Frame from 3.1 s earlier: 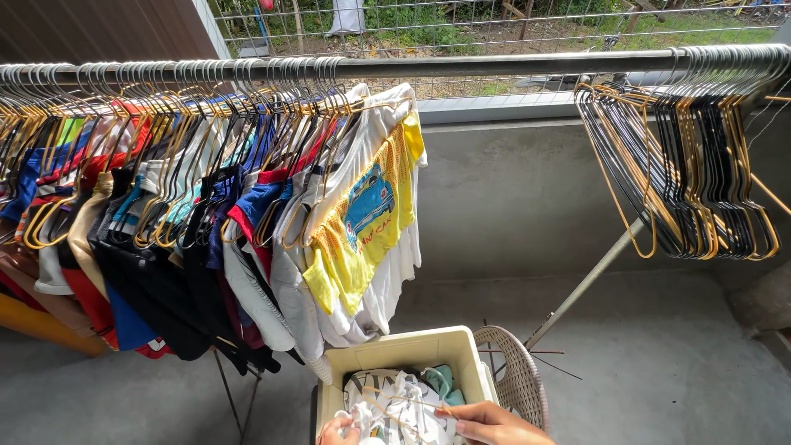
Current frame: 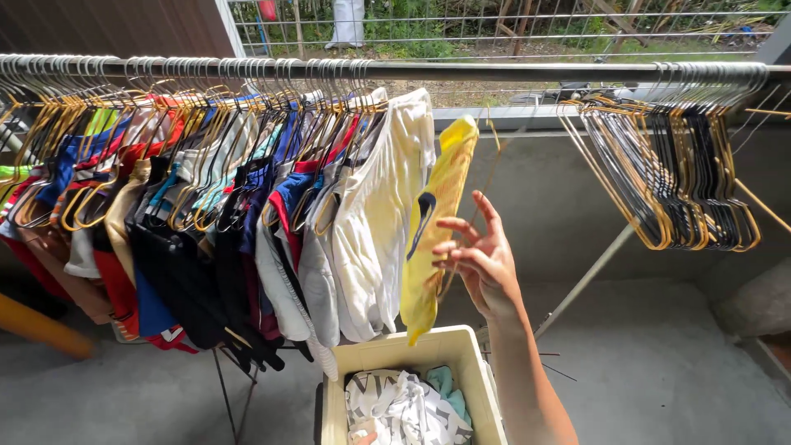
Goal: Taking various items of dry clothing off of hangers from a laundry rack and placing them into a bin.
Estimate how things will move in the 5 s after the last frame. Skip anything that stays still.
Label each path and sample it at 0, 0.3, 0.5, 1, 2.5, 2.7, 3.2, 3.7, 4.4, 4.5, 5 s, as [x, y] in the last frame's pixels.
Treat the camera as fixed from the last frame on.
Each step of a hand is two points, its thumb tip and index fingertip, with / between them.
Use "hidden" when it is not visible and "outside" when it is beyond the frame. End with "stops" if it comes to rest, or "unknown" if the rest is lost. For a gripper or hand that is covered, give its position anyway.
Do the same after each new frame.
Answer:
yellow printed shirt: [435, 229] [439, 367] [423, 352] [435, 351] [399, 346] [408, 355] [356, 411] [416, 413] [405, 413] stops
gold wire hanger: [470, 210] [445, 336] [421, 342] [433, 341] [417, 337] [417, 340] [467, 323] [417, 367] [406, 384] [403, 380] [469, 290]
right hand: [455, 243]/[473, 194] [439, 341]/[445, 318] [424, 367]/[426, 344] [434, 374]/[435, 348] [441, 375]/[438, 342] [440, 370]/[440, 338] [473, 355]/[475, 333] [454, 393]/[435, 368] [482, 380]/[469, 369] [484, 372]/[471, 366] [559, 324]/[540, 317]

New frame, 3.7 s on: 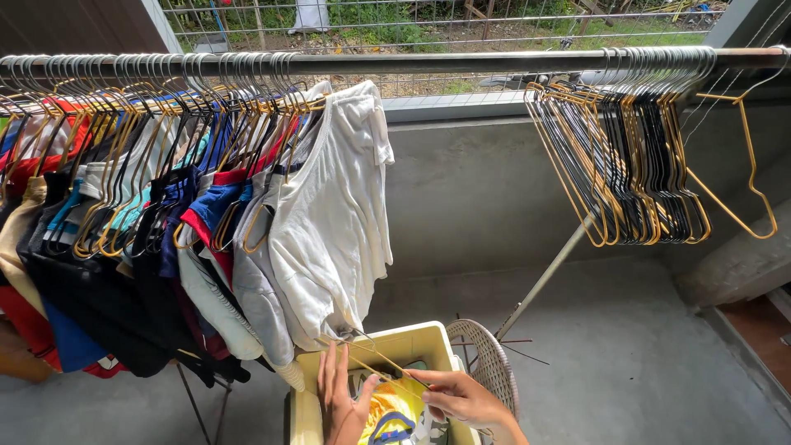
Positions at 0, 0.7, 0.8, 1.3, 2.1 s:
gold wire hanger: [389, 368] [381, 385] [378, 381] [440, 286] [538, 152]
left hand: [371, 379]/[340, 349] [326, 388]/[324, 378] [322, 387]/[318, 378] [329, 399]/[310, 376] [327, 397]/[328, 380]
right hand: [425, 394]/[406, 369] [453, 378]/[441, 368] [456, 370]/[443, 364] [526, 318]/[509, 312] [572, 224]/[564, 210]

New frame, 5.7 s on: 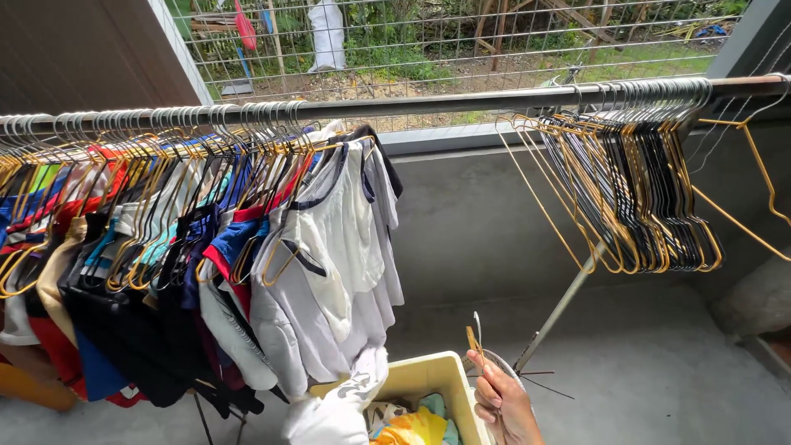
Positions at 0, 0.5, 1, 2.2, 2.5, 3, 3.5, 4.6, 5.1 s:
white T-shirt: hidden [414, 417] hidden [436, 419] stops
white tank top with navy trim: [336, 229] [336, 229] [336, 229] [351, 221] [348, 217] [356, 220] [378, 254] [413, 416] [439, 407]
gold wire hanger: [476, 358] [463, 385] [422, 375] [556, 186] [541, 184] stops
gold wire hanger: [300, 204] [300, 204] [300, 204] [320, 182] [312, 182] [326, 176] [366, 246] [443, 393] [417, 373]
right hand: [486, 368]/[465, 355] [473, 382]/[454, 368] [433, 395]/[425, 373] [591, 255]/[582, 223] [568, 246]/[564, 221] [545, 309]/[556, 290] [487, 342]/[485, 328] [451, 365]/[447, 357] [419, 390]/[409, 379]

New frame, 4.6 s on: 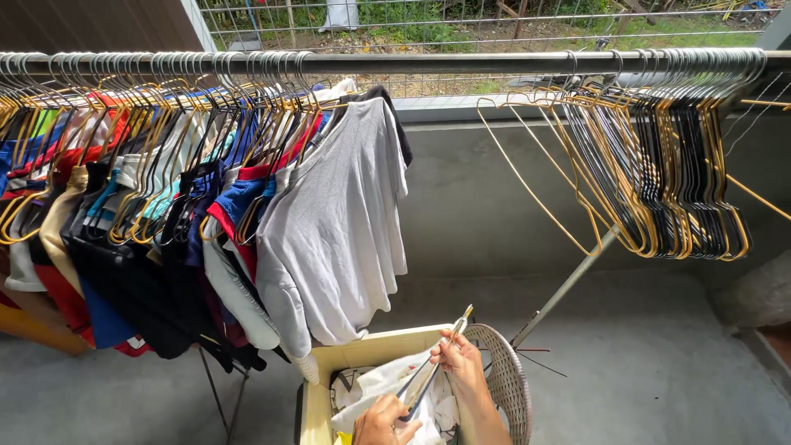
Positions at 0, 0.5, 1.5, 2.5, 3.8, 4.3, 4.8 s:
white tank top with navy trim: [402, 389] [428, 381] [403, 410] [397, 403] [424, 394] [427, 388] [431, 393]
gold wire hanger: [433, 368] [407, 349] [446, 403] [440, 397] [398, 349] [425, 332] [442, 324]
left hand: [416, 424]/[402, 413] [401, 393]/[387, 370] [353, 388]/[351, 383] [344, 384]/[345, 381] [438, 436]/[431, 430] outside/[445, 442] outside
right hand: [441, 342]/[437, 334] [409, 366]/[399, 355] [409, 397]/[398, 390] [410, 399]/[400, 388] [430, 347]/[425, 343] [454, 339]/[453, 332] [474, 337]/[469, 331]

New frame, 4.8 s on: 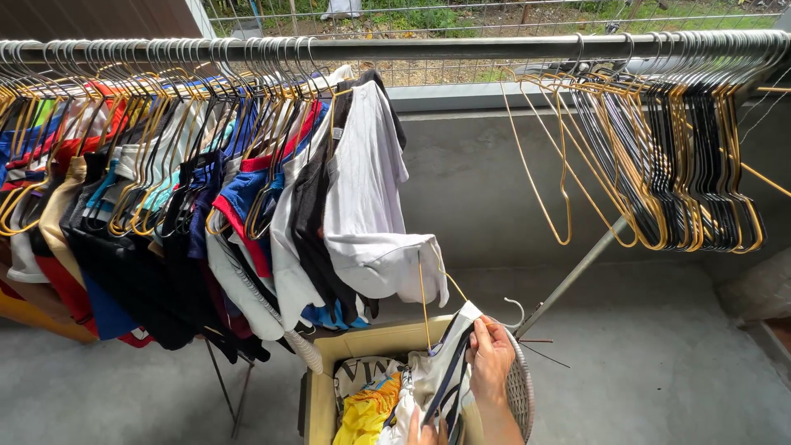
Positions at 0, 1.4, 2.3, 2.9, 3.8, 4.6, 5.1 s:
white tank top with navy trim: [439, 377] [410, 381] stops
light grey T-shirt: [371, 204] [371, 204] [368, 202] [402, 193] [428, 333] [440, 338] [435, 361]
gold wire hanger: [451, 309] [408, 331] [633, 154] [587, 149] stops
gold wire hanger: [331, 117] [331, 117] [324, 106] [374, 118] [426, 321] [457, 346] [469, 365]
left hand: outside/[442, 430] [340, 330]/[339, 317] [296, 170]/[289, 152] [359, 162]/[357, 154] [413, 407]/[393, 407] [440, 424]/[433, 406] outside/[427, 444]
right hand: [483, 322]/[478, 316] [503, 346]/[491, 342] [639, 211]/[642, 197] [615, 273]/[640, 258] [415, 332]/[410, 337] [472, 313]/[463, 313] [502, 306]/[490, 306]

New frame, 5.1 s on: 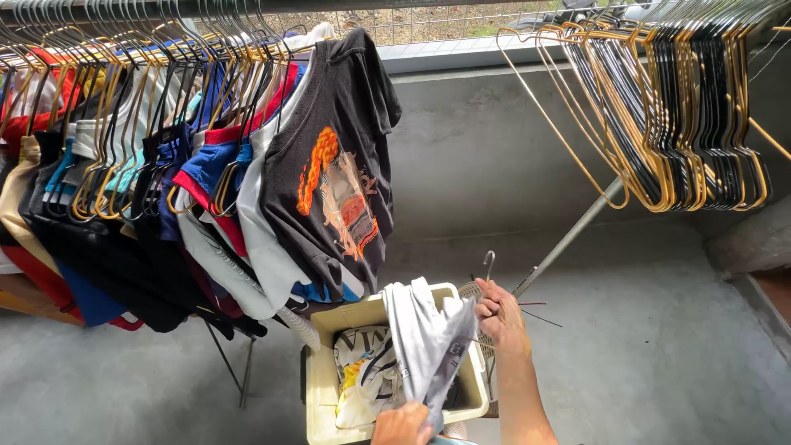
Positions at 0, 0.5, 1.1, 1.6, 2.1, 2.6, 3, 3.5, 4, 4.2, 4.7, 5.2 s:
light grey T-shirt: [426, 340] [356, 331] [359, 329] [353, 372] [381, 337] [387, 361] stops
dark T-shirt with orange print: [331, 167] [331, 167] [331, 167] [331, 167] [331, 167] [331, 167] [331, 167] [331, 167] [348, 173] [347, 179] [353, 175] [423, 276]
gold wire hanger: [463, 340] [457, 376] [505, 374] [481, 347] [461, 334] [425, 310] [400, 245] [496, 147] [590, 100] [592, 114] hidden hidden
black wire hanger: [284, 80] [284, 80] [284, 80] [284, 80] [284, 80] [284, 80] [284, 80] [284, 80] [297, 84] [288, 91] [316, 102] [427, 286]
left hand: [433, 434]/[427, 418] [316, 378]/[315, 362] [327, 338]/[340, 323] [313, 336]/[323, 311] [404, 369]/[399, 345] [423, 345]/[431, 326] [393, 277]/[393, 268] [315, 184]/[282, 153] [285, 179]/[248, 141] [290, 175]/[259, 145] [329, 146]/[321, 132] [429, 358]/[423, 345]
right hand: [493, 279]/[482, 280] [453, 328]/[446, 335] [478, 327]/[481, 332] [468, 304]/[465, 309] [456, 299]/[451, 295] [446, 296]/[434, 287] [436, 314]/[435, 279] [547, 224]/[544, 193] [606, 167]/[616, 139] [579, 198]/[629, 159] [512, 284]/[528, 263] [424, 314]/[425, 281]

